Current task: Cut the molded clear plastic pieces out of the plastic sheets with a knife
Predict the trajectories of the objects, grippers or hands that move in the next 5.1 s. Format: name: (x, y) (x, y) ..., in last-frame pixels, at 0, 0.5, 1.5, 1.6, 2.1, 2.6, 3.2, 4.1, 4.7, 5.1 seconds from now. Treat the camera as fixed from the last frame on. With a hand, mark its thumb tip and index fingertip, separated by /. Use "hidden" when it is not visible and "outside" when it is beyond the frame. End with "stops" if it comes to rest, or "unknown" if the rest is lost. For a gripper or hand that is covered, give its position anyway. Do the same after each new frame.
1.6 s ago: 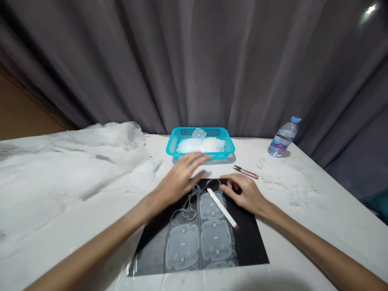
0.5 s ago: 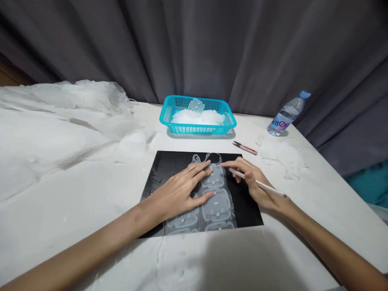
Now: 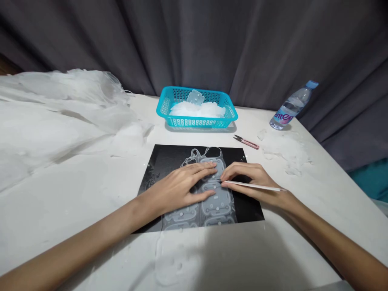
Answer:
white craft knife: (252, 186) (246, 181) (244, 187) (244, 188) (249, 189) (250, 189) (246, 191) (265, 166) (248, 192) (247, 190)
molded clear plastic piece: (212, 169) (212, 169) (212, 169) (212, 169) (212, 169) (212, 169) (212, 169) (221, 159) (212, 172) (209, 174)
left hand: (214, 193)/(218, 171) (214, 191)/(218, 172) (215, 191)/(218, 171) (215, 191)/(218, 171) (215, 191)/(218, 170) (215, 191)/(218, 169) (215, 191)/(218, 169) (216, 189)/(215, 151) (215, 166)/(213, 166) (216, 167)/(212, 169)
right hand: (225, 185)/(224, 186) (222, 184)/(221, 185) (220, 186)/(217, 187) (219, 186)/(217, 186) (226, 186)/(222, 186) (225, 185)/(223, 186) (221, 185)/(218, 182) (235, 152)/(230, 153) (224, 174)/(224, 169) (225, 173)/(222, 174)

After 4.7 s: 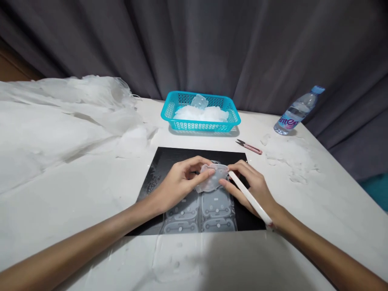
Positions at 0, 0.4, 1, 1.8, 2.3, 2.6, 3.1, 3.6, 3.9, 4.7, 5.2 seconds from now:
white craft knife: (249, 198) (249, 196) (242, 217) (259, 204) (247, 204) (250, 202) (250, 202) (243, 206) (242, 208) (247, 209) (243, 206)
molded clear plastic piece: (212, 177) (208, 179) (184, 154) (202, 165) (208, 165) (208, 163) (208, 165) (207, 168) (202, 168) (206, 171) (206, 170)
left hand: (216, 171)/(215, 171) (217, 172)/(214, 173) (194, 143)/(188, 154) (217, 162)/(207, 162) (216, 156)/(217, 161) (218, 165)/(208, 162) (221, 172)/(208, 168) (222, 176)/(211, 172) (216, 177)/(203, 171) (223, 178)/(206, 173) (221, 172)/(203, 168)
right hand: (225, 179)/(226, 174) (226, 177)/(223, 179) (228, 179)/(226, 188) (232, 173)/(226, 175) (214, 183)/(219, 184) (220, 179)/(222, 183) (219, 181)/(220, 185) (222, 181)/(223, 183) (218, 184)/(218, 184) (218, 185)/(222, 189) (220, 182)/(225, 184)

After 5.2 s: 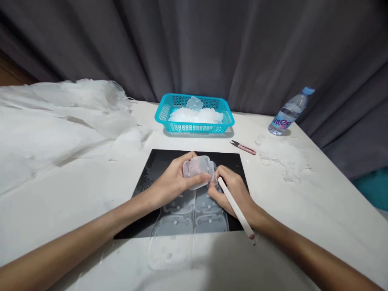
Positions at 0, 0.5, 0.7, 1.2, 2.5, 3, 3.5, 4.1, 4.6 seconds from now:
white craft knife: (235, 207) (247, 201) (243, 203) (240, 210) (242, 215) (238, 220) (250, 199) (249, 227) (251, 228)
molded clear plastic piece: (199, 172) (195, 176) (197, 184) (196, 187) (195, 182) (195, 189) (192, 179) (206, 184) (210, 188)
left hand: (212, 174)/(195, 171) (211, 181)/(197, 176) (214, 184)/(205, 176) (212, 179)/(206, 187) (210, 182)/(202, 182) (208, 183)/(204, 185) (204, 170)/(200, 171) (210, 187)/(212, 188) (206, 190)/(211, 195)
right hand: (214, 183)/(217, 185) (222, 170)/(217, 173) (220, 174)/(210, 171) (215, 181)/(214, 186) (219, 186)/(210, 177) (218, 188)/(209, 191) (230, 171)/(223, 165) (223, 187)/(220, 185) (226, 186)/(224, 188)

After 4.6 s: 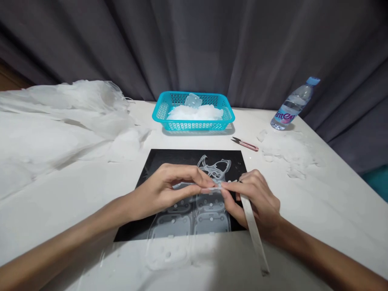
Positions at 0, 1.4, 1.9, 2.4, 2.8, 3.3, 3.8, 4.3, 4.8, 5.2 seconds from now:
white craft knife: (253, 230) (306, 149) (259, 187) (240, 185) (238, 185) (235, 186) (239, 191) (234, 197) (259, 149) (259, 176)
molded clear plastic sheet: (194, 210) (188, 203) (188, 187) (188, 189) (187, 190) (187, 190) (188, 189) (189, 187) (188, 186) (184, 190)
molded clear plastic piece: (210, 200) (210, 200) (210, 200) (210, 200) (210, 200) (210, 200) (210, 200) (210, 200) (224, 139) (200, 168)
left hand: (206, 190)/(211, 196) (198, 199)/(208, 168) (205, 201)/(213, 172) (207, 203)/(212, 170) (207, 204)/(213, 170) (207, 203)/(214, 170) (207, 203)/(214, 169) (207, 202)/(214, 168) (207, 201)/(203, 148) (209, 171)/(208, 164)
right hand: (227, 186)/(224, 189) (296, 127)/(285, 129) (222, 182)/(225, 188) (214, 185)/(213, 184) (213, 187)/(212, 186) (213, 187)/(210, 187) (216, 188)/(211, 189) (212, 186)/(207, 181) (240, 139)/(235, 141) (226, 166)/(215, 159)

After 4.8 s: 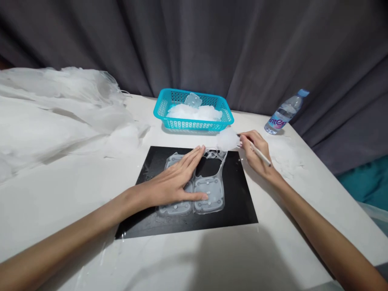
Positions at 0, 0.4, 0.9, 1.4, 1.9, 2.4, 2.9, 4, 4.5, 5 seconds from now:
white craft knife: (257, 151) (259, 174) (241, 194) (232, 211) (254, 189) (257, 212) (251, 201) (259, 208) (254, 199) (245, 194)
molded clear plastic sheet: (193, 183) (194, 185) (194, 187) (194, 188) (195, 195) stops
molded clear plastic piece: (227, 140) (207, 166) (199, 166) (189, 168) (198, 170) (206, 177) (205, 182) (208, 182) (200, 177) (192, 131)
left hand: (208, 198)/(205, 148) (212, 169)/(210, 163) (208, 159)/(202, 162) (200, 158)/(194, 161) (214, 163)/(207, 167) (218, 176)/(211, 166) (217, 186)/(207, 174) (218, 177)/(209, 170) (210, 167)/(202, 164) (202, 122)/(195, 119)
right hand: (240, 141)/(235, 143) (229, 164)/(219, 158) (219, 173)/(213, 174) (219, 179)/(214, 184) (233, 164)/(228, 162) (225, 180)/(223, 185) (220, 178)/(220, 181) (223, 183)/(225, 190) (226, 174)/(225, 182) (222, 169)/(222, 177)

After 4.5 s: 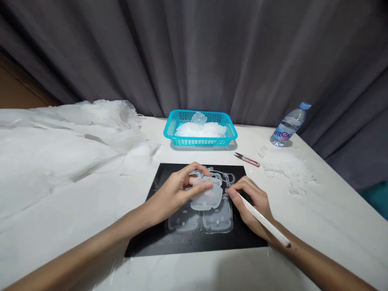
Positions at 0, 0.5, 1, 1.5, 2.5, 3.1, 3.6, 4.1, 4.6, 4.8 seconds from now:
white craft knife: (261, 218) (252, 211) (249, 212) (231, 215) (212, 209) (220, 215) (216, 216) (222, 219) (216, 218) (215, 230)
molded clear plastic sheet: (201, 210) (201, 210) (201, 210) (189, 208) (185, 215) (184, 214) (185, 215) (186, 213) (186, 214) (183, 216)
molded clear plastic piece: (206, 193) (199, 148) hidden hidden hidden hidden hidden hidden hidden hidden
left hand: (215, 184)/(208, 180) (207, 140)/(201, 137) (194, 124)/(189, 122) (186, 214)/(198, 185) (190, 216)/(201, 184) (191, 215)/(202, 182) (190, 214)/(202, 182) (190, 214)/(202, 182) (190, 213)/(202, 183) (189, 213)/(198, 175)
right hand: (232, 190)/(231, 198) (228, 185)/(228, 193) (227, 187)/(224, 192) (207, 207)/(205, 207) (191, 206)/(189, 206) (199, 205)/(198, 207) (194, 206)/(195, 205) (197, 203)/(200, 207) (195, 202)/(195, 205) (194, 202)/(189, 200)

